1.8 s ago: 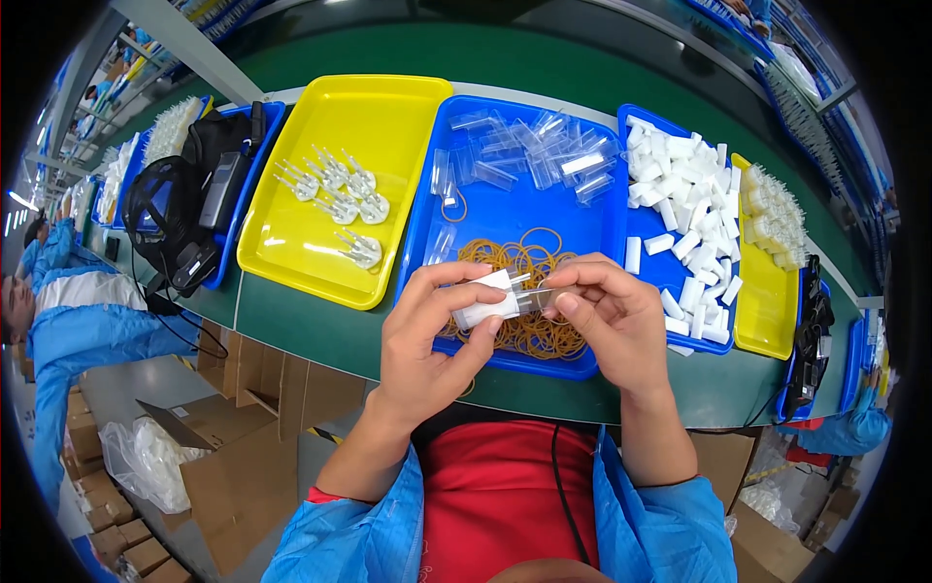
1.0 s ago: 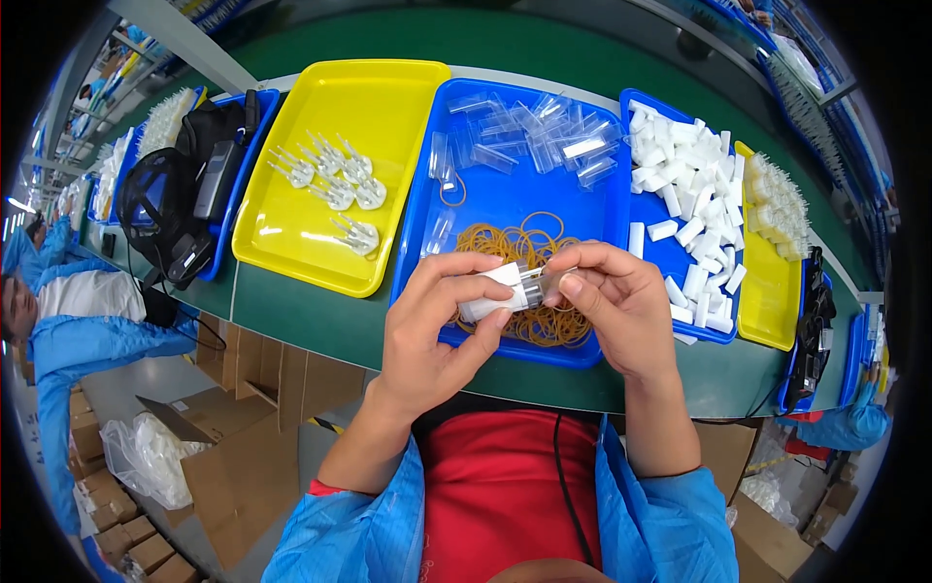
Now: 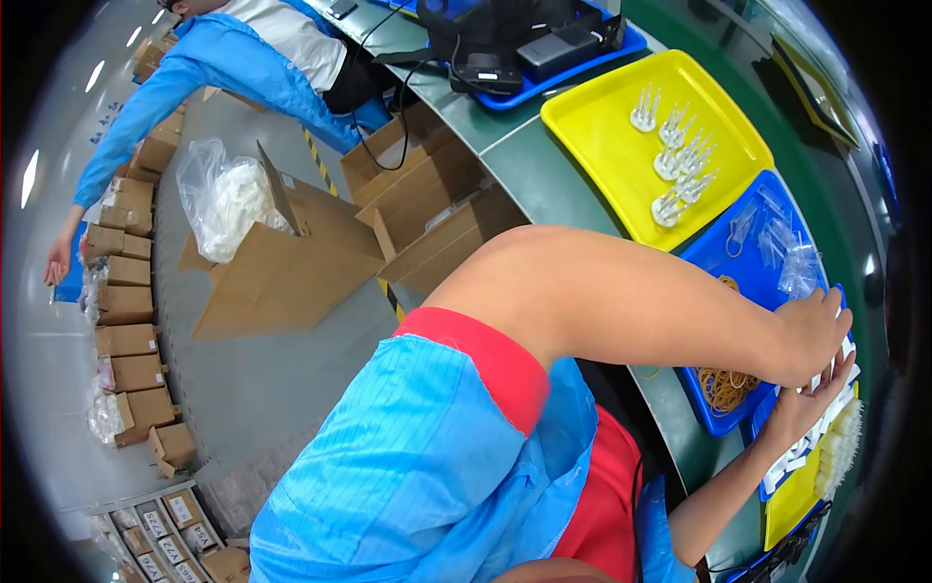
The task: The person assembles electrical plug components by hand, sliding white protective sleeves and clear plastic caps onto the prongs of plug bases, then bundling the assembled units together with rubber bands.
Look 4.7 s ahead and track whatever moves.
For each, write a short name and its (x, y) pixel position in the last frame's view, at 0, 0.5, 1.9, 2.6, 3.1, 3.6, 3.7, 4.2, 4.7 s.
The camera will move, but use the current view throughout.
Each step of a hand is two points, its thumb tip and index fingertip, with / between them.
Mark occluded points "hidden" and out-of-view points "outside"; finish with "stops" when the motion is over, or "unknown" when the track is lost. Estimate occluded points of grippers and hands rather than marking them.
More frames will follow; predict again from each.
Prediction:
white plug assembly with sleeves: hidden hidden hidden hidden hidden (807, 275) (780, 302) (742, 347) (739, 354)
left hand: (810, 360)/(832, 316) (838, 289)/(854, 272) (836, 291)/(857, 287) (837, 291)/(856, 283) (832, 288)/(854, 281) (799, 293)/(816, 228) (780, 321)/(792, 249) (735, 371)/(757, 297) (724, 367)/(745, 301)
right hand: (797, 351)/(848, 349) (548, 454)/(607, 368) (514, 482)/(554, 354) (534, 474)/(572, 391) (545, 460)/(576, 384) (761, 376)/(835, 357) (746, 378)/(837, 352) (722, 366)/(800, 318) (710, 376)/(792, 326)

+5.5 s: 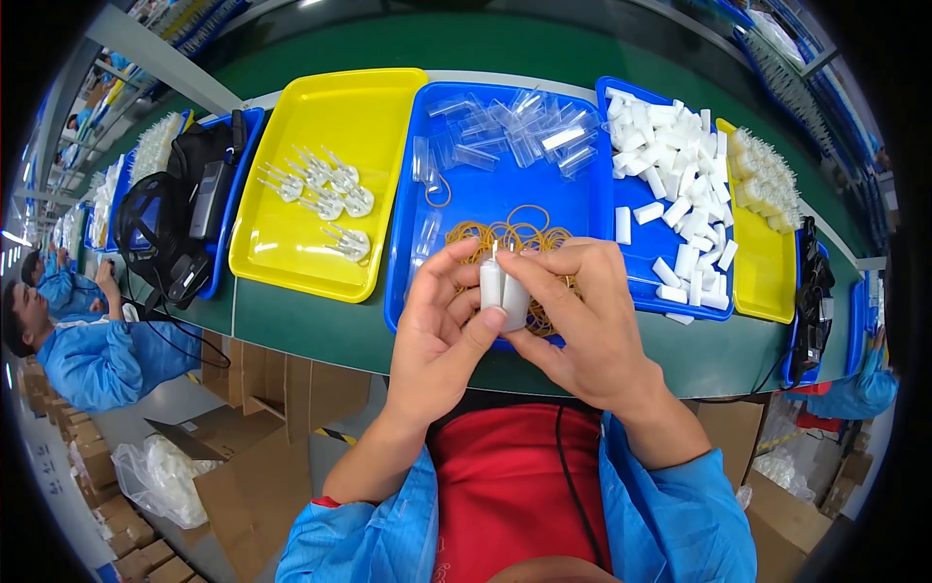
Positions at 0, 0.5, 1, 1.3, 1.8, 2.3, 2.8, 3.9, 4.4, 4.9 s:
white plug assembly with sleeves: (504, 293) (507, 294) (502, 296) (511, 308) (448, 281) (469, 289) (461, 293) (475, 313) (465, 314) (489, 303)
tan rubber band: hidden hidden hidden hidden hidden (538, 289) (543, 292) (491, 312) (501, 300) (484, 306)
left hand: (502, 312)/(472, 242) (490, 304)/(481, 249) (491, 329)/(500, 252) (528, 352)/(525, 290) (472, 301)/(453, 258) (490, 310)/(477, 277) (484, 316)/(473, 276) (500, 336)/(466, 271) (500, 324)/(482, 288) (482, 322)/(479, 281)
right hand: (517, 330)/(506, 265) (520, 328)/(506, 268) (514, 348)/(520, 238) (520, 351)/(505, 276) (551, 288)/(558, 280) (529, 306)/(543, 252) (549, 298)/(540, 231) (501, 357)/(506, 284) (568, 298)/(523, 252) (483, 340)/(486, 281)

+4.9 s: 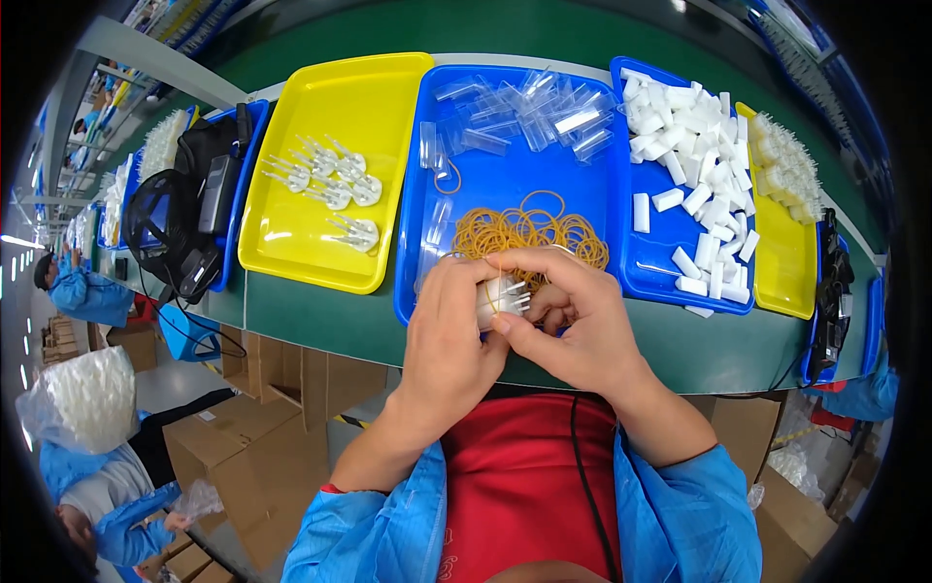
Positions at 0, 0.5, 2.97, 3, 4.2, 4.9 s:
white plug assembly with sleeves: (498, 302) (538, 313) (813, 236) stops
white pronged plug base: (360, 233) (360, 233) (503, 272) (505, 273) (521, 293) (528, 295)
white plastic sleeve: (686, 262) (686, 262) (614, 251) (615, 251) (596, 274) (584, 281)
left hand: (496, 313)/(492, 271) (545, 357)/(510, 241) (510, 298)/(491, 252) (513, 298)/(495, 252) (522, 317)/(518, 276) (536, 317)/(535, 271)
right hand: (497, 333)/(500, 272) (506, 370)/(504, 297) (624, 275)/(623, 246) (625, 274)/(623, 244) (602, 288)/(599, 267) (591, 300)/(579, 271)

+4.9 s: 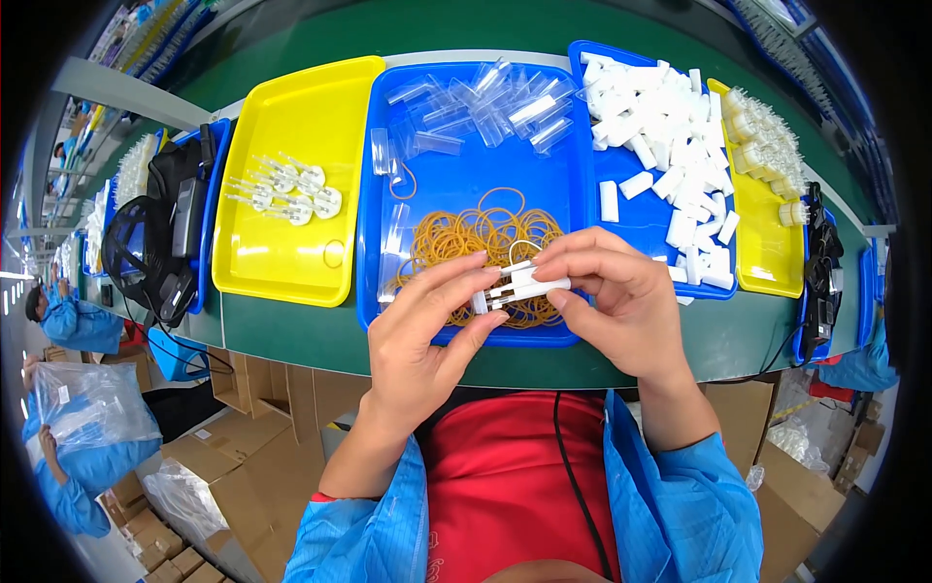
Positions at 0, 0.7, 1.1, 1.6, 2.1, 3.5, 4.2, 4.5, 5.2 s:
white pronged plug base: (488, 297) (491, 299) (482, 286) (475, 276) (478, 283) (494, 289) (483, 283) stops
white plastic sleeve: (539, 281) (508, 294) (509, 286) (504, 282) (507, 284) hidden hidden hidden hidden
white plastic sleeve: (609, 201) (609, 201) (609, 194) (588, 262) (577, 267) (535, 280) (512, 277) (509, 276) (511, 286)
white plastic sleeve: (635, 185) (635, 185) (635, 185) (635, 185) (635, 185) (635, 185) (636, 199) (620, 214) (573, 260)
left hand: (498, 319)/(492, 273) (503, 312)/(500, 264) (476, 303)/(480, 269) (472, 299)/(465, 248) (474, 307)/(465, 270) (492, 312)/(491, 274) (482, 305)/(473, 260) (484, 302)/(475, 262) (484, 310)/(474, 263)
right hand: (555, 298)/(537, 270) (535, 298)/(518, 279) (617, 212)/(621, 175) (594, 280)/(582, 251) (584, 276)/(577, 254) (545, 291)/(535, 261) (647, 213)/(643, 183) (626, 230)/(633, 211) (582, 272)/(577, 251)

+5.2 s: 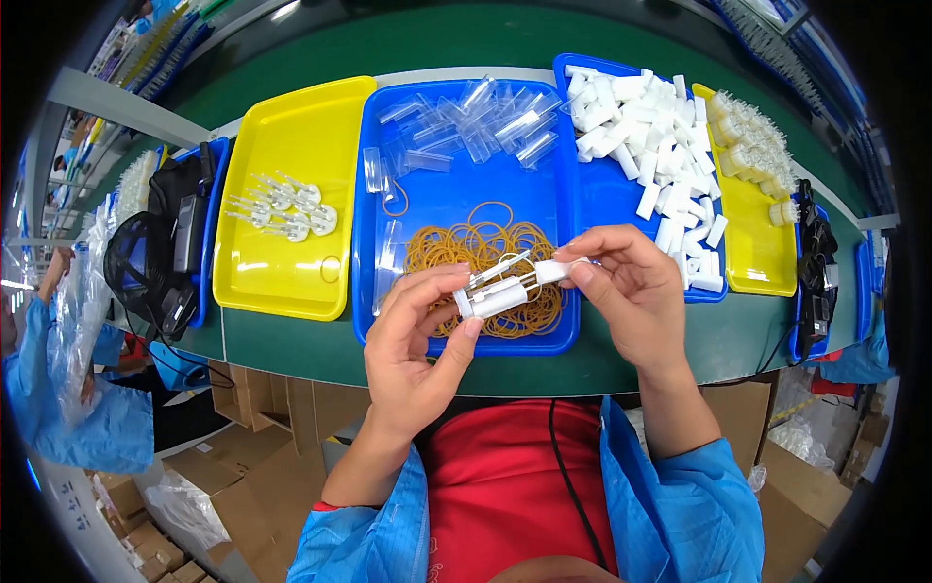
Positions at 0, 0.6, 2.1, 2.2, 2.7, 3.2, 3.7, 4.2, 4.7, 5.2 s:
white pronged plug base: (472, 296) (477, 301) (474, 294) (474, 297) (473, 301) (480, 303) (482, 304) (495, 311) (469, 301) (460, 297)
white plastic sleeve: (559, 270) (550, 274) (494, 269) (495, 270) (493, 275) hidden hidden hidden hidden hidden
white plastic sleeve: (648, 201) (648, 201) (577, 248) (563, 258) (560, 271) (546, 280) (543, 280) (520, 303) (490, 290) hidden
white plastic sleeve: (659, 279) (659, 279) (659, 279) (659, 279) (659, 279) (659, 279) (659, 279) (659, 279) (650, 266) (642, 256)
left hand: (475, 321)/(464, 275) (483, 325)/(473, 281) (482, 319)/(470, 277) (481, 321)/(472, 280) (472, 327)/(466, 285) (475, 328)/(476, 286) (483, 328)/(487, 284) (495, 334)/(501, 291) (471, 327)/(460, 279) (466, 325)/(456, 291)
right hand: (569, 281)/(563, 261) (563, 288)/(550, 263) (584, 275)/(586, 244) (574, 279)/(572, 246) (581, 277)/(575, 262) (563, 285)/(545, 260) (560, 279)/(541, 255) (530, 308)/(515, 282) (644, 266)/(646, 239) (650, 266)/(655, 242)

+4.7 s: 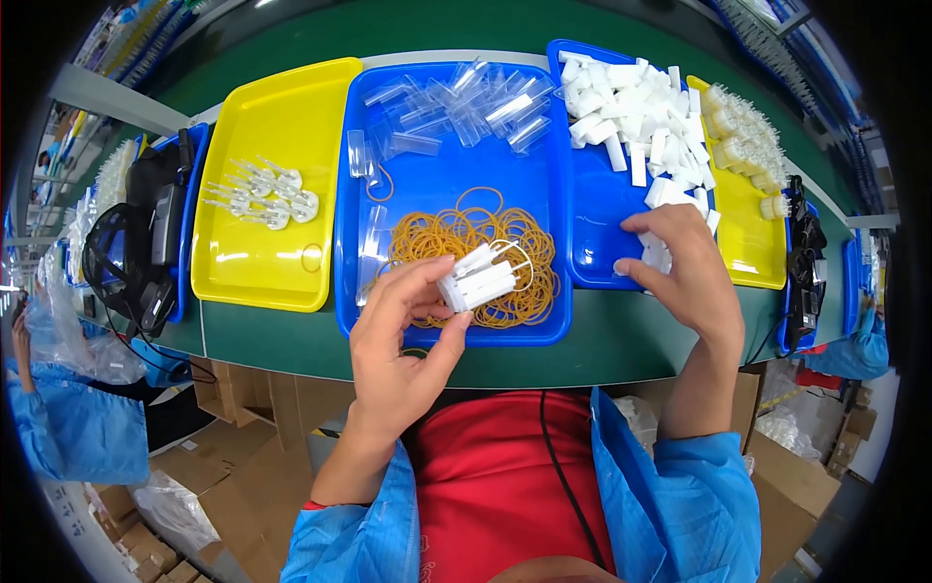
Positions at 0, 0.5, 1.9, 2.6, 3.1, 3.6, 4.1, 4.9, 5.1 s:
white pronged plug base: (457, 290) (449, 286) (464, 297) (479, 299) (447, 289) (407, 283) (398, 282) (420, 289) (421, 295)
white plastic sleeve: (635, 252) (635, 245) (544, 271) (507, 291) (474, 281) (436, 274) (428, 274) (448, 285) (446, 292)
left hand: (459, 317)/(448, 267) (455, 315)/(445, 280) (471, 324)/(457, 278) (482, 323)/(480, 271) (457, 314)/(443, 276) (411, 305)/(408, 261) (411, 298)/(401, 260) (433, 305)/(429, 271) (447, 310)/(438, 275)
right hand: (636, 255)/(639, 228) (642, 255)/(648, 231) (558, 278)/(547, 251) (522, 295)/(507, 271) (582, 233)/(576, 205) (526, 263)/(527, 247) (545, 151)/(529, 130) (518, 285)/(502, 261) (513, 292)/(495, 266)

